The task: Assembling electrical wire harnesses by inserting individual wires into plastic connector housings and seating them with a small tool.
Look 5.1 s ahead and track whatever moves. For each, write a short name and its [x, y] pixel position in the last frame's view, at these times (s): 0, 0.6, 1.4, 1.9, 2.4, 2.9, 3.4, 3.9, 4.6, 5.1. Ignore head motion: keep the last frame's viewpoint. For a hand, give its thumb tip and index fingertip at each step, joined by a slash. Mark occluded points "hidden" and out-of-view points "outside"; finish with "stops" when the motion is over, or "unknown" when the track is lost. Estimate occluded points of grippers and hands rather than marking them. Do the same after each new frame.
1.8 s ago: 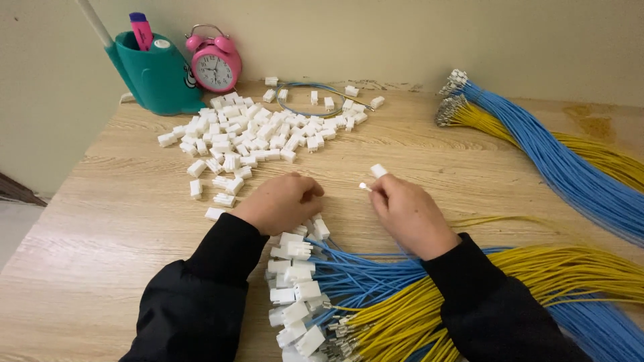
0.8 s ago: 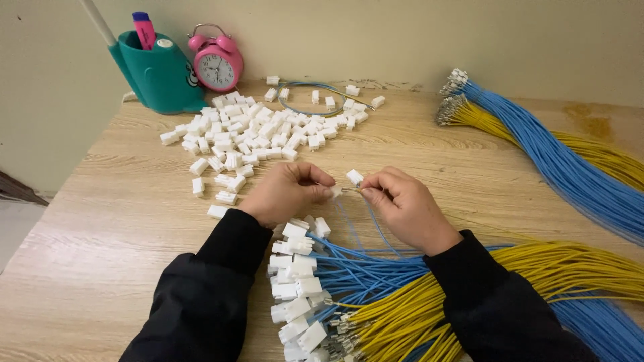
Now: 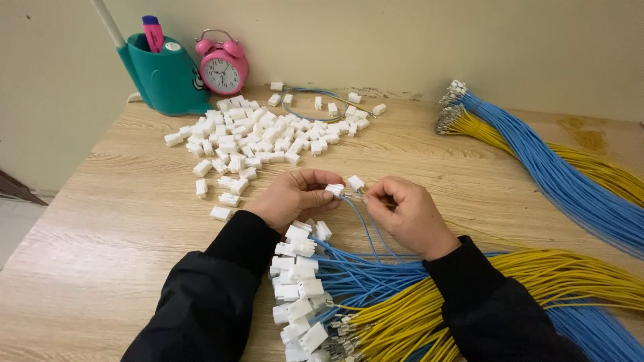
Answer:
white connector on blue wire: [335, 190] [338, 189] [338, 191] [346, 193] [346, 199] [346, 197] [357, 186] [350, 189] stops
white connector on blue wire: hidden hidden hidden hidden hidden hidden hidden hidden [318, 205] [315, 190]
yellow wire with metal terminal: [483, 234] [484, 232] [488, 232] [489, 234] [489, 234] [485, 237] [483, 243] [478, 269] stops
left hand: [334, 197]/[339, 180] [336, 199]/[341, 181] [338, 200]/[342, 182] [343, 195]/[349, 184] [345, 201]/[349, 190] [344, 202]/[349, 186] [335, 201]/[339, 183] [319, 211]/[332, 207] [307, 201]/[332, 215] [309, 196]/[324, 176]
right hand: [367, 199]/[369, 200] [365, 197]/[367, 196] [363, 199]/[368, 201] [363, 196]/[363, 199] [364, 197]/[363, 203] [360, 197]/[358, 200] [374, 199]/[373, 192] [343, 254]/[340, 245] [372, 226]/[367, 232] [366, 211]/[365, 223]

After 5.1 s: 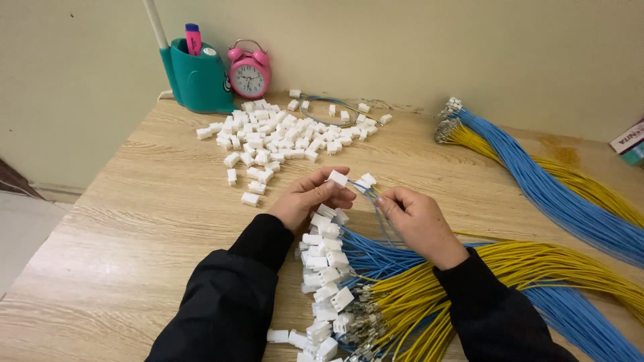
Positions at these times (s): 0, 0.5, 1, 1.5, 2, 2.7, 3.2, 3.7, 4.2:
white connector on blue wire: [338, 179] [332, 179] [332, 180] [334, 180] [345, 177] [350, 181] [352, 186] stops
yellow wire with metal terminal: hidden hidden [369, 280] [399, 228] [368, 185] [366, 189] [365, 193] stops
left hand: [333, 184]/[345, 169] [333, 181]/[336, 179] [336, 178]/[336, 176] [341, 179]/[340, 173] [342, 172]/[350, 170] [346, 177]/[352, 175] [352, 185]/[354, 179] [355, 187]/[357, 182] [353, 186]/[355, 177]
right hand: [382, 198]/[380, 209] [373, 203]/[378, 219] [385, 277]/[385, 276] [408, 221]/[401, 224] [375, 183]/[374, 189] [376, 188]/[377, 193] [375, 195]/[377, 198] [370, 192]/[373, 198] [368, 189]/[366, 193]

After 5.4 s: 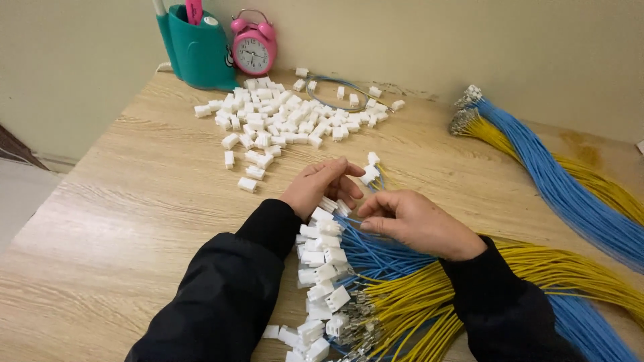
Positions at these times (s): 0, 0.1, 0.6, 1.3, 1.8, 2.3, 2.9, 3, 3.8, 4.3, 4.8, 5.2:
white connector on blue wire: [327, 205] [327, 205] [330, 208] [360, 184] [359, 186] [357, 187] [357, 184] [359, 185] [358, 185] [361, 188] stops
yellow wire with metal terminal: hidden hidden hidden hidden [374, 280] [401, 232] [391, 180] [379, 180] [372, 191] [374, 193] [372, 197] [370, 198]
left hand: [345, 159]/[362, 171] [345, 158]/[363, 171] [344, 157]/[362, 171] [358, 176]/[362, 176] [358, 176]/[363, 169] [357, 177]/[358, 174] [357, 184]/[364, 172] [355, 184]/[362, 174] [356, 181]/[361, 177] [359, 186]/[361, 178] stops
right hand: [360, 227]/[357, 221] [355, 229]/[352, 223] [352, 224]/[353, 223] [381, 204]/[378, 201] [388, 282]/[393, 281] [413, 229]/[407, 233] [398, 184]/[390, 184] [386, 182]/[377, 179] [380, 197]/[376, 195] [380, 198]/[377, 196] [376, 201]/[374, 201] [375, 200]/[374, 201]

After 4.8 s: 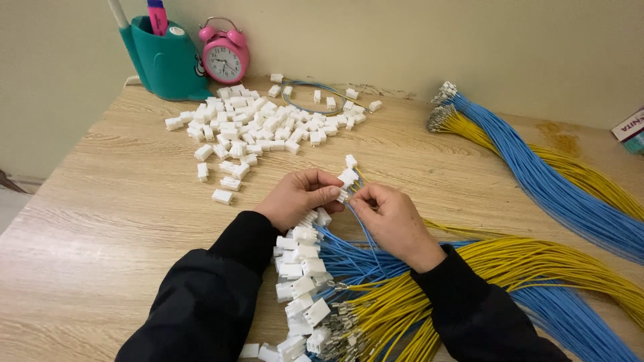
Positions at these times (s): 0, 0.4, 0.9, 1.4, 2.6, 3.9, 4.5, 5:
white connector on blue wire: [342, 196] [341, 196] [342, 196] [342, 195] [344, 181] stops
yellow wire with metal terminal: [350, 200] [348, 201] [349, 200] [349, 199] [461, 229] hidden hidden hidden
left hand: [340, 191]/[341, 184] [340, 192]/[340, 185] [339, 192]/[339, 186] [341, 192]/[340, 185] [333, 182]/[338, 172] [330, 181]/[337, 169] [328, 183]/[335, 172] [327, 177]/[328, 184]
right hand: [354, 204]/[353, 205] [353, 203]/[352, 204] [353, 201]/[352, 205] [354, 199]/[349, 200] [356, 231]/[363, 231] [362, 204]/[359, 208] [362, 208]/[357, 212] [375, 291]/[376, 291]

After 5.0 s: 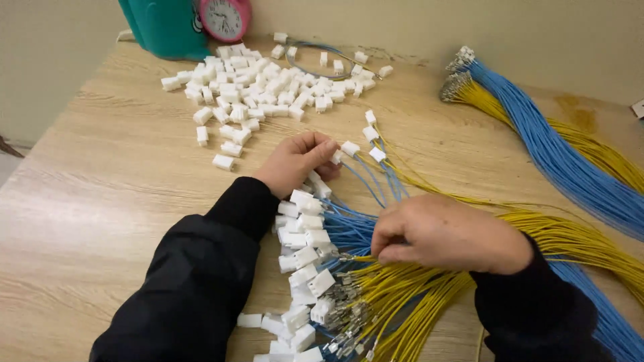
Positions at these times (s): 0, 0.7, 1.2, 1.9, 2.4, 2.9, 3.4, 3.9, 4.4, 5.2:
white connector on blue wire: [335, 157] [333, 148] [338, 153] [338, 153] [341, 157] [343, 160] [342, 154] [346, 150] stops
white connector on blue wire: hidden hidden hidden hidden hidden hidden hidden hidden [313, 169] [327, 142]
yellow wire with metal terminal: [362, 258] [372, 159] [357, 161] [359, 160] [357, 161] [355, 163] hidden hidden hidden hidden
left hand: [333, 143]/[333, 152] [334, 153]/[337, 139] [332, 148]/[339, 144] [333, 150]/[338, 144] [339, 155]/[342, 149] [341, 158]/[345, 152] [342, 155]/[344, 142] [338, 149]/[343, 142] [323, 129]/[341, 148] [330, 138]/[337, 139]
right hand: [379, 260]/[380, 260] [384, 165]/[378, 169] [370, 166]/[368, 170] [369, 163]/[370, 175] [365, 164]/[366, 174] [361, 165]/[359, 171] [343, 193]/[338, 188] [337, 212]/[345, 212] [361, 178]/[361, 193] [370, 166]/[372, 180]

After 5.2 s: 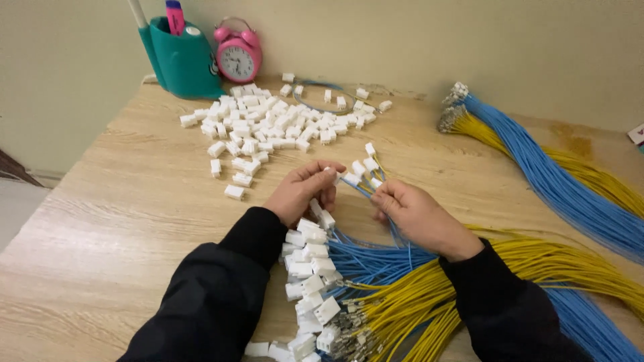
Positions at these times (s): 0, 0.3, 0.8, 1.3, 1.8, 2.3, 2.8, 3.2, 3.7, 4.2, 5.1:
white connector on blue wire: [331, 174] [334, 179] [333, 178] [334, 178] [336, 181] [336, 181] [335, 182] [334, 182] [335, 188] [343, 195] [353, 178]
yellow wire with metal terminal: hidden hidden [361, 286] [365, 287] [365, 187] [359, 189] [359, 189] [357, 189] [357, 192] [360, 197] [368, 183]
left hand: [334, 171]/[341, 171] [334, 169]/[340, 171] [334, 178]/[341, 167] [335, 179]/[340, 169] [336, 185]/[342, 172] [337, 186]/[343, 174] [337, 186]/[343, 174] [335, 185]/[342, 174] [334, 193]/[342, 181] [336, 200]/[342, 189] [332, 182]/[337, 171]
right hand: [372, 196]/[374, 210] [371, 204]/[373, 211] [381, 296]/[385, 289] [385, 294]/[392, 286] [376, 190]/[370, 188] [374, 189]/[371, 196] [371, 191]/[373, 199] [369, 192]/[371, 200] [364, 191]/[363, 193] [367, 196]/[367, 203] [379, 190]/[371, 183]

